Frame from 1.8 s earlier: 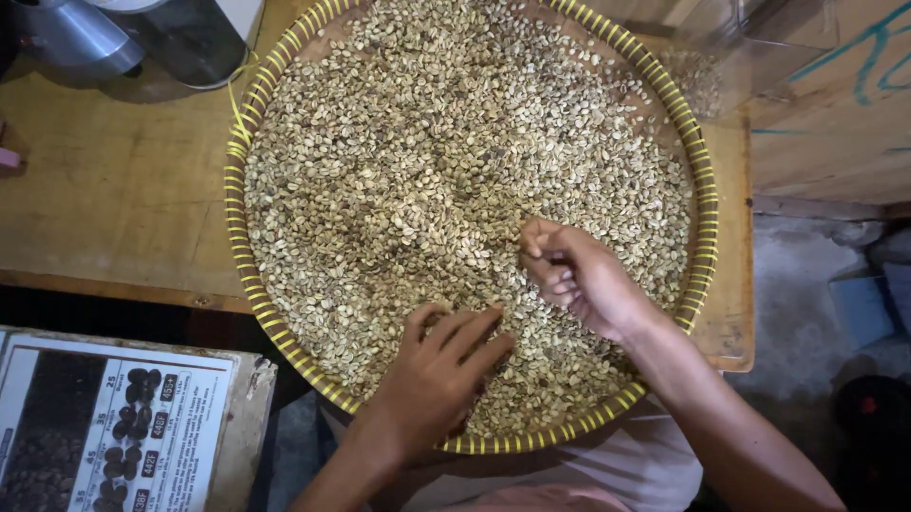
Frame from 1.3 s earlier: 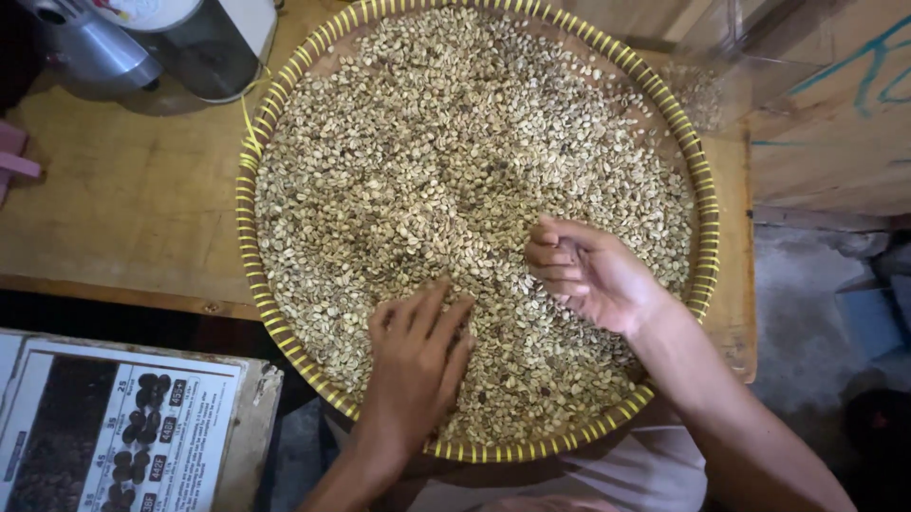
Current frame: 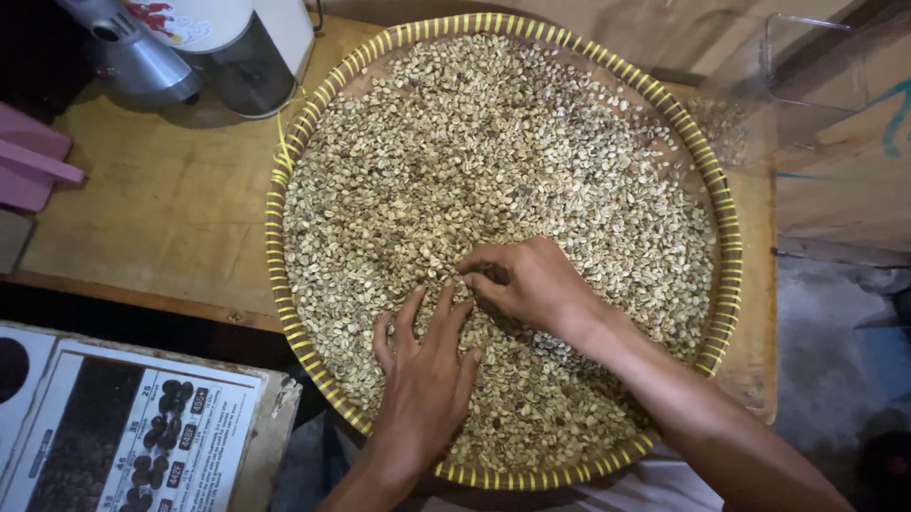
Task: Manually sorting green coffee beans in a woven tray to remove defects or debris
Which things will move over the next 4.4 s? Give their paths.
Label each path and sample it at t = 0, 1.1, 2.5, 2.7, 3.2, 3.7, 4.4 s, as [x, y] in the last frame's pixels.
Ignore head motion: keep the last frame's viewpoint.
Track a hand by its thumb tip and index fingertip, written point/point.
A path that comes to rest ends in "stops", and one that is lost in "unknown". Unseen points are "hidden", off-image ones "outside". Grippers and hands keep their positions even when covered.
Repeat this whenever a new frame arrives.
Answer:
left hand: [477, 351]/[469, 301] [480, 352]/[475, 305] [485, 361]/[488, 315] [498, 398]/[535, 353] [524, 397]/[536, 377] [403, 329]/[410, 304] [436, 337]/[438, 310]
right hand: [470, 283]/[459, 274] [464, 291]/[454, 281] [501, 246]/[497, 261] [516, 224]/[531, 247] [527, 198]/[520, 213] [522, 214]/[485, 202] [478, 325]/[464, 324]

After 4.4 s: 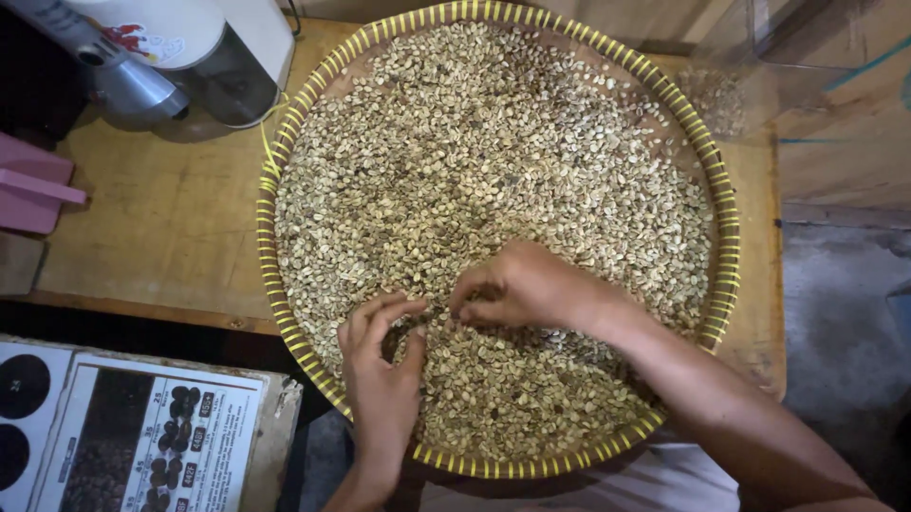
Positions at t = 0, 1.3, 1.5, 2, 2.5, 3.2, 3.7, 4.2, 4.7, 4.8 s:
handful of defective coffee beans: hidden hidden hidden [544, 244] [533, 230] [617, 204] [621, 202] [632, 195] [638, 199] [646, 195]
left hand: [425, 333]/[424, 306] [424, 329]/[417, 297] [427, 331]/[417, 295] [508, 391]/[521, 373] [505, 392]/[520, 370] [509, 386]/[521, 366] [514, 388]/[525, 367] stops
right hand: [463, 319]/[449, 319] [471, 321]/[471, 329] [489, 268]/[495, 281] [511, 198]/[488, 206] [527, 173]/[483, 191] [640, 115]/[627, 103] [610, 154]/[564, 102] [671, 109]/[606, 77] [657, 160]/[632, 144] [670, 154]/[655, 146]

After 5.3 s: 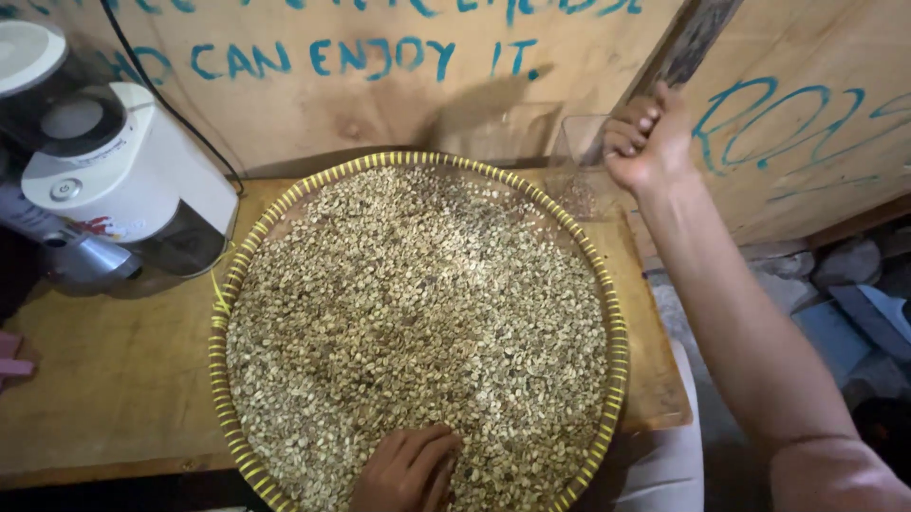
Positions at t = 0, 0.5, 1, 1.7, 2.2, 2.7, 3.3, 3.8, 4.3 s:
left hand: [456, 462]/[456, 435] [451, 455]/[458, 438] [457, 458]/[460, 435] [448, 450]/[450, 439] [436, 466]/[431, 454] [423, 460]/[414, 444] [314, 401]/[286, 362] [373, 370]/[391, 338] [319, 385]/[353, 353]
right hand: [654, 81]/[655, 115] [664, 33]/[657, 82] [671, 32]/[635, 73] [642, 66]/[609, 85] [382, 397]/[343, 333] [369, 384]/[370, 374] [445, 348]/[430, 335] [458, 315]/[440, 309] [441, 401]/[401, 366]

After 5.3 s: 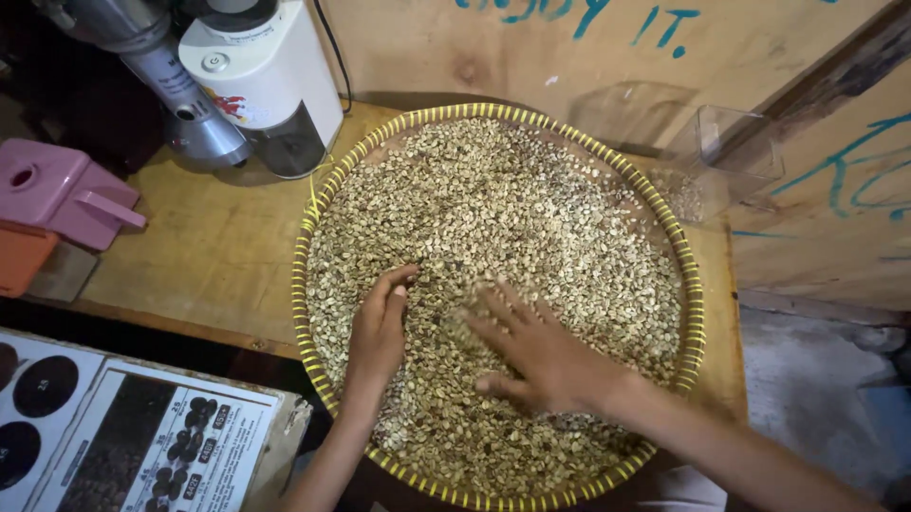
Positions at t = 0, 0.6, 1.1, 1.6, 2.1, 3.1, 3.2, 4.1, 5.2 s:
left hand: [399, 299]/[421, 272] [401, 298]/[413, 275] [432, 320]/[439, 300] [450, 321]/[452, 294] [453, 322]/[454, 300] [457, 321]/[453, 297] [466, 320]/[455, 296] [422, 312]/[430, 298] [447, 320]/[437, 309]
right hand: [466, 383]/[460, 314] [499, 294]/[488, 290] [477, 299]/[468, 296] [474, 308]/[461, 299] [474, 306]/[468, 304] [498, 271]/[487, 262] [498, 272]/[487, 264] [501, 275]/[480, 274] [493, 280]/[469, 275]

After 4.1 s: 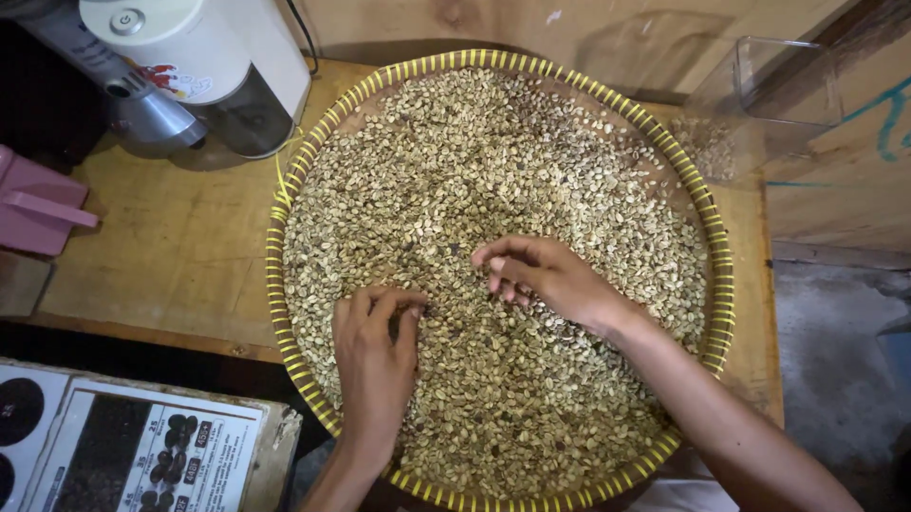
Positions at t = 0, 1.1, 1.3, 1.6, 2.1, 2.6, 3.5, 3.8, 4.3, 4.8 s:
left hand: [411, 314]/[419, 298] [441, 322]/[429, 309] [443, 319]/[433, 300] [443, 320]/[436, 302] [470, 338]/[460, 310] [407, 309]/[413, 286] [409, 314]/[412, 296] [400, 316]/[411, 300] [424, 316]/[417, 292] [426, 311]/[417, 271]
right hand: [501, 267]/[476, 266] [491, 275]/[463, 268] [494, 252]/[455, 274] [485, 262]/[449, 291] [496, 263]/[484, 276] [467, 321]/[451, 309] [485, 312]/[462, 310] [492, 292]/[470, 281] [487, 304]/[450, 295] [448, 285]/[433, 277]

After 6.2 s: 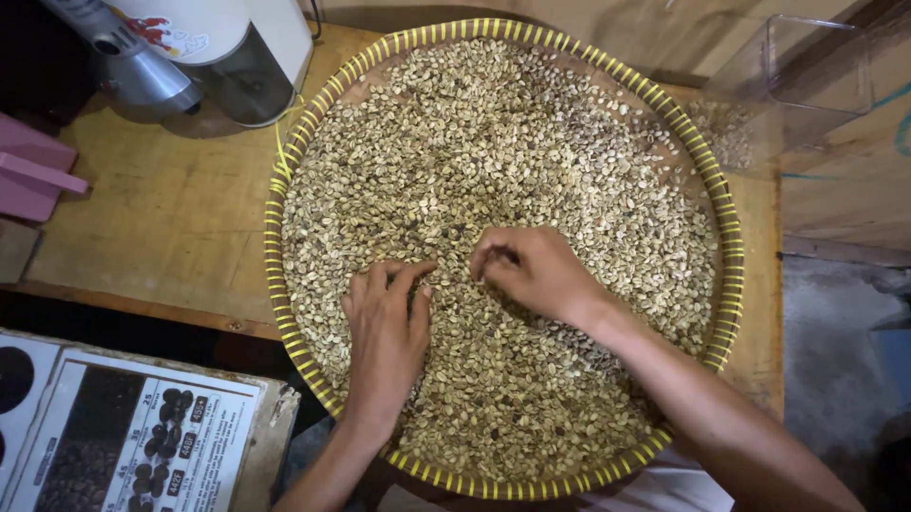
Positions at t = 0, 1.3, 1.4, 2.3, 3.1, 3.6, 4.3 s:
left hand: [425, 295]/[432, 264] [407, 292]/[423, 279] [412, 293]/[421, 274] [417, 292]/[426, 276] [434, 300]/[420, 281] [403, 291]/[406, 268] [408, 297]/[411, 274]
right hand: [487, 272]/[471, 278] [490, 270]/[474, 256] [482, 276]/[462, 269] [489, 279]/[472, 284] [460, 305]/[453, 288] [456, 300]/[448, 298] [467, 287]/[454, 283]

